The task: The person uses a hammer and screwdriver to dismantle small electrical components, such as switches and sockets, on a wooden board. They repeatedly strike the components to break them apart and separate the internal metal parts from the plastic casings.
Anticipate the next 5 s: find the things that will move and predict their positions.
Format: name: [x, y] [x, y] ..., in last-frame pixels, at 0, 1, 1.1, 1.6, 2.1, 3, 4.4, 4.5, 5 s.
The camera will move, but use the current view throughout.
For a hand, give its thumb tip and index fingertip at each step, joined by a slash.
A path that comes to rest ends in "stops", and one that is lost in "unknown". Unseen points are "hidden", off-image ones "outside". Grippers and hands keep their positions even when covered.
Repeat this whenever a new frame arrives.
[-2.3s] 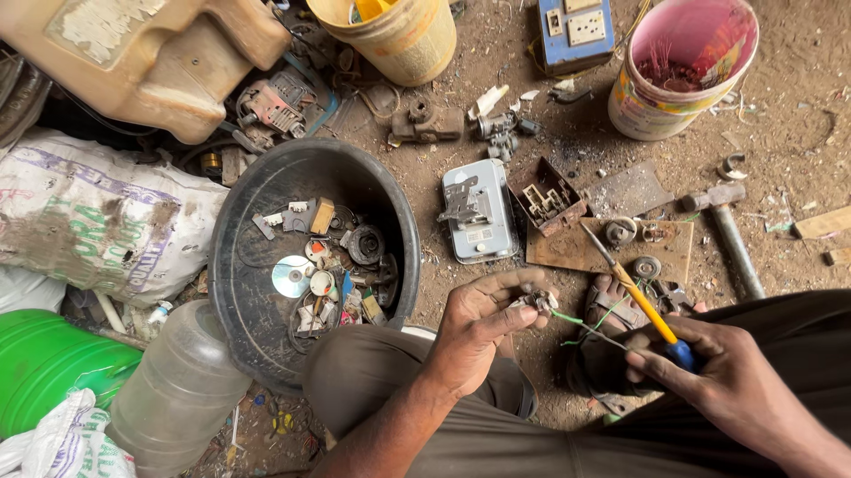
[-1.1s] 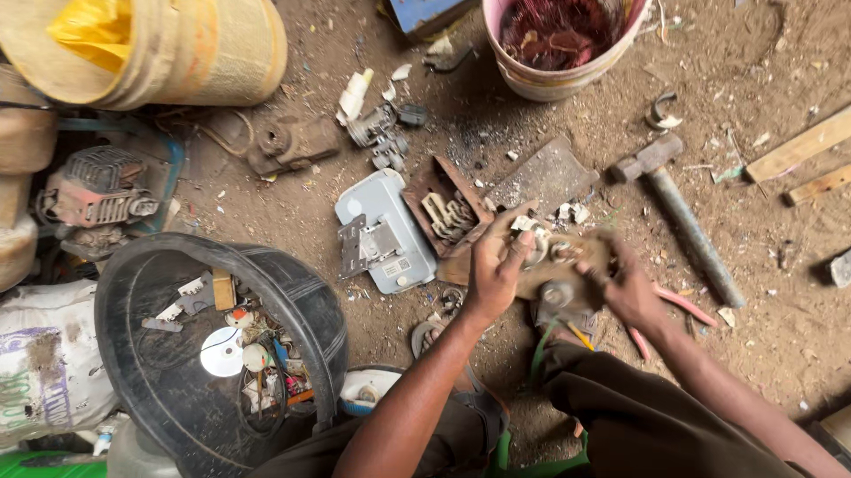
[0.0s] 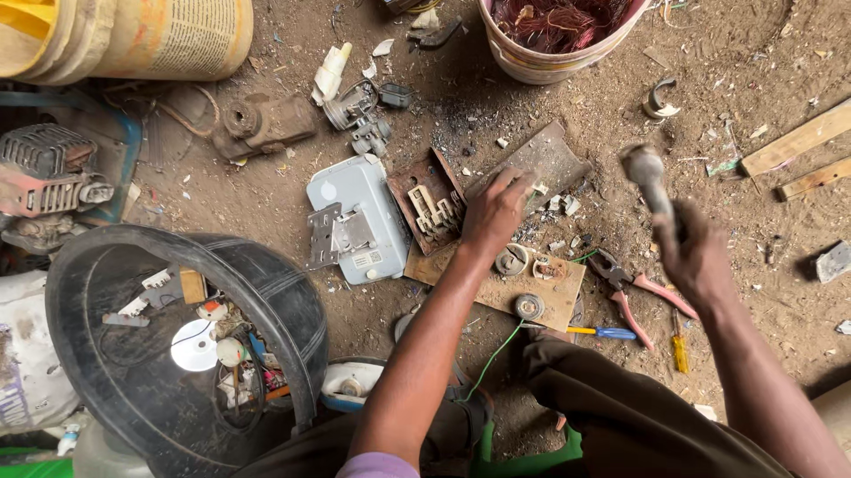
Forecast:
metal-handled hammer: [657, 202] [576, 228] [591, 224] [631, 210] [672, 236] stops
small white switch piece: [536, 190] [528, 191] [526, 188] [503, 186] [499, 192] stops
long green wire: [493, 356] [493, 356] [493, 356] [493, 356] [493, 356] [493, 356] [353, 435] stops
left hand: [520, 189]/[532, 174] [518, 194]/[523, 184] [514, 195]/[522, 187] [511, 194]/[507, 176] [536, 217]/[533, 211] outside outside outside outside
right hand: [662, 218]/[662, 218] [585, 244]/[589, 213] [596, 241]/[601, 213] [636, 226]/[644, 204] [561, 228]/[559, 201] outside/[574, 420] outside outside outside

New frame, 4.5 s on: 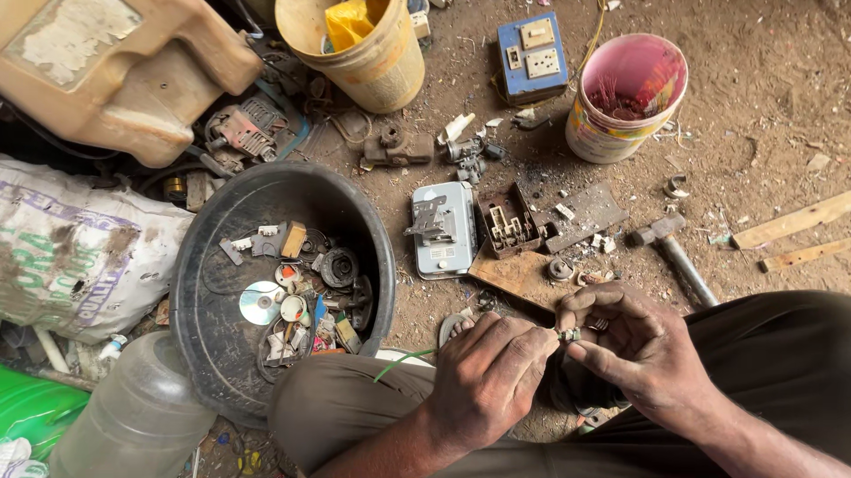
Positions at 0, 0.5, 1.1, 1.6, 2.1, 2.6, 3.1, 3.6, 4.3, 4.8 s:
long green wire: [432, 352] [429, 354] [427, 352] [418, 337] [424, 340] [429, 342] [424, 334] [434, 321] [421, 339] [421, 339]
right hand: [579, 353]/[572, 303] [575, 361]/[572, 340] [573, 353]/[568, 333] [577, 351]/[569, 312] [579, 350]/[571, 309] [574, 353]/[565, 310] [576, 355]/[563, 325] [568, 366]/[568, 345] [578, 355]/[578, 336] [581, 358]/[575, 329]

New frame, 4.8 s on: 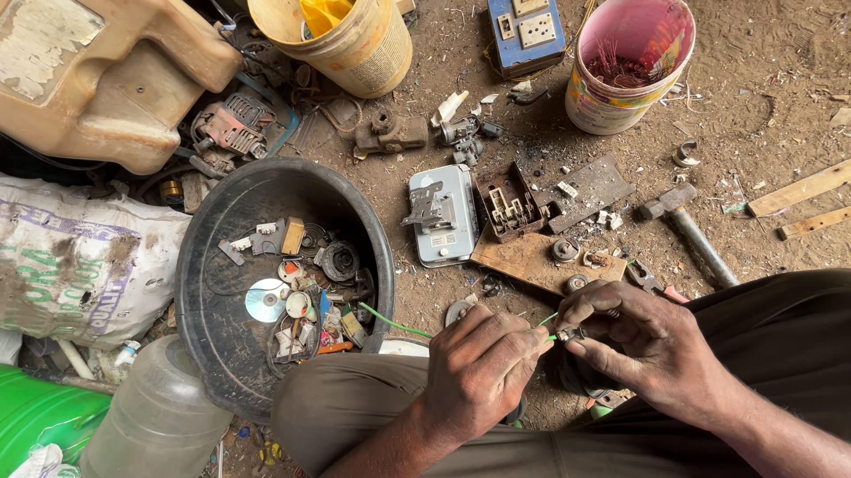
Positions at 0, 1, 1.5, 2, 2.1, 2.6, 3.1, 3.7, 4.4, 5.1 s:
metal-handled hammer: [691, 231] [691, 231] [691, 231] [691, 231] [691, 231] [684, 252] [641, 216] [638, 223] [662, 217] [636, 230]
long green wire: [423, 333] [554, 331] [549, 323] [552, 339] stops
left hand: [546, 347]/[536, 340] [555, 336]/[558, 341] [552, 331]/[555, 333] [581, 265]/[581, 270] [588, 243]/[589, 247] [577, 249]/[579, 247] [575, 249]/[574, 250] [579, 249]/[579, 249] [573, 256]/[572, 254] [577, 253]/[570, 255]
right hand: [582, 350]/[574, 320] [584, 338]/[588, 296] [583, 341]/[587, 291] [795, 184]/[802, 161] [757, 198]/[764, 190] [697, 286]/[711, 283] [653, 254]/[661, 252] [654, 258]/[660, 266] [668, 254]/[675, 267] [651, 262]/[665, 263]

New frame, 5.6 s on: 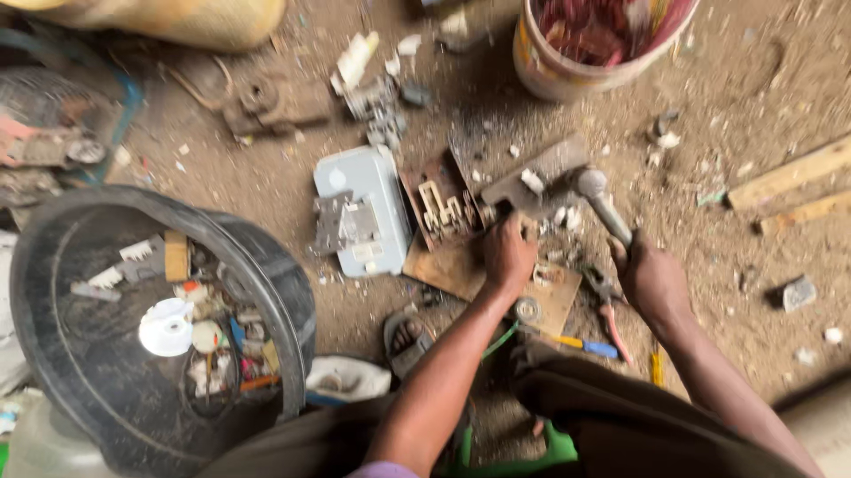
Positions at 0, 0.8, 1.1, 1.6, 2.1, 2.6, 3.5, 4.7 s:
metal-handled hammer: [608, 215] [708, 223] stops
long green wire: [501, 340] [510, 333] [514, 352] hidden hidden hidden [573, 325] [587, 335]
left hand: [532, 221]/[528, 222] [543, 255]/[540, 252] [552, 272]/[552, 266] [601, 246]/[595, 246] [599, 249]/[598, 248] [599, 259]/[597, 256] [590, 258]/[596, 263] [592, 252]/[598, 255]
right hand: [615, 244]/[629, 249] [614, 235]/[614, 207] [624, 232]/[623, 215] [613, 256]/[617, 231] [613, 258]/[615, 233] [613, 260]/[613, 245] [607, 263]/[605, 248] [614, 263]/[607, 257]

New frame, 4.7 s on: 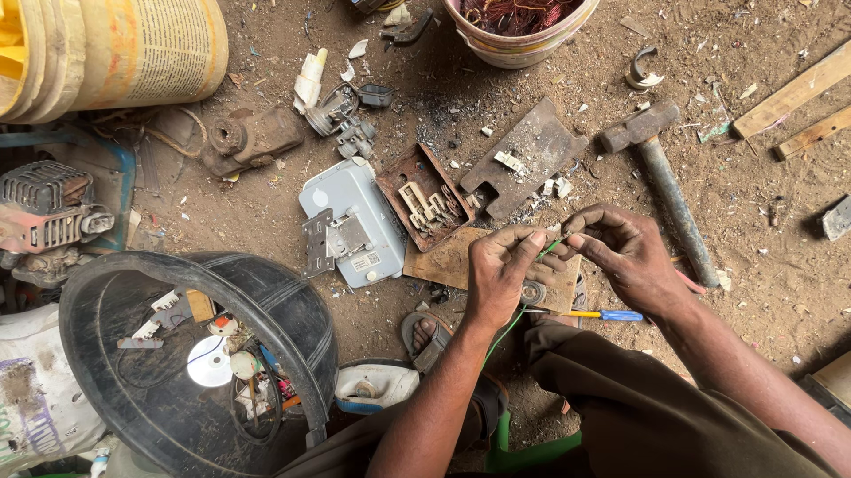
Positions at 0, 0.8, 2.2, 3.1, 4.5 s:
metal-handled hammer: [665, 186] [665, 186] [665, 186] [631, 187] [616, 192]
long green wire: [507, 329] [490, 330] stops
short green wire with metal terminal: [552, 246] [573, 239] [571, 232] [539, 162] [538, 166]
left hand: [539, 236]/[553, 236] [551, 34]/outside [557, 242]/[563, 241] [532, 182]/[530, 183] [532, 182]/[527, 185]
right hand: [572, 241]/[567, 235] [591, 237]/[586, 230] [584, 231]/[579, 228] [641, 216]/[650, 203] [612, 207]/[622, 206]

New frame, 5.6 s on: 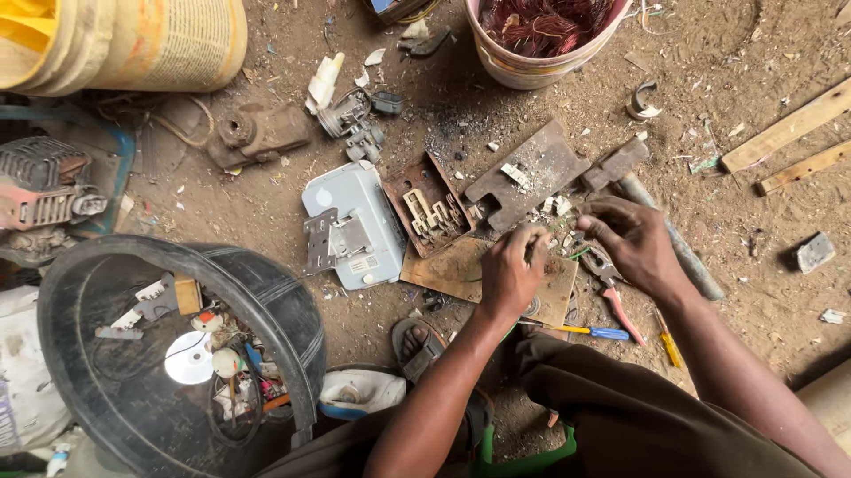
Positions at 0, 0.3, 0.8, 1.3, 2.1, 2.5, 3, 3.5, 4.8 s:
metal-handled hammer: [652, 212] [652, 212] [652, 212] [652, 212] [652, 212] [652, 212] [652, 212] [652, 212] [577, 209]
small white switch piece: [516, 174] [516, 174] [516, 174] [516, 174] [516, 174] [516, 174] [617, 66] [620, 78] [620, 78]
long green wire: hidden hidden hidden hidden [502, 230] [458, 248] [494, 350] stops
short green wire with metal terminal: [565, 244] [569, 245] [567, 250] [585, 247] [595, 235] [595, 217] [596, 194] [596, 170] [501, 223]
left hand: [546, 235]/[543, 228] [558, 244]/[555, 237] [552, 258]/[556, 261] [557, 272]/[557, 259] [521, 235]/[466, 221] [490, 229]/[494, 208] [536, 247]/[541, 241] [532, 253]/[536, 242] [500, 233]/[500, 226]
right hand: [584, 225]/[585, 211] [574, 237]/[573, 232] [577, 248]/[575, 245] [613, 232]/[605, 231] [622, 242]/[618, 248] [559, 246]/[555, 225] [583, 185]/[588, 147] [598, 174]/[586, 173] [599, 239]/[606, 232]

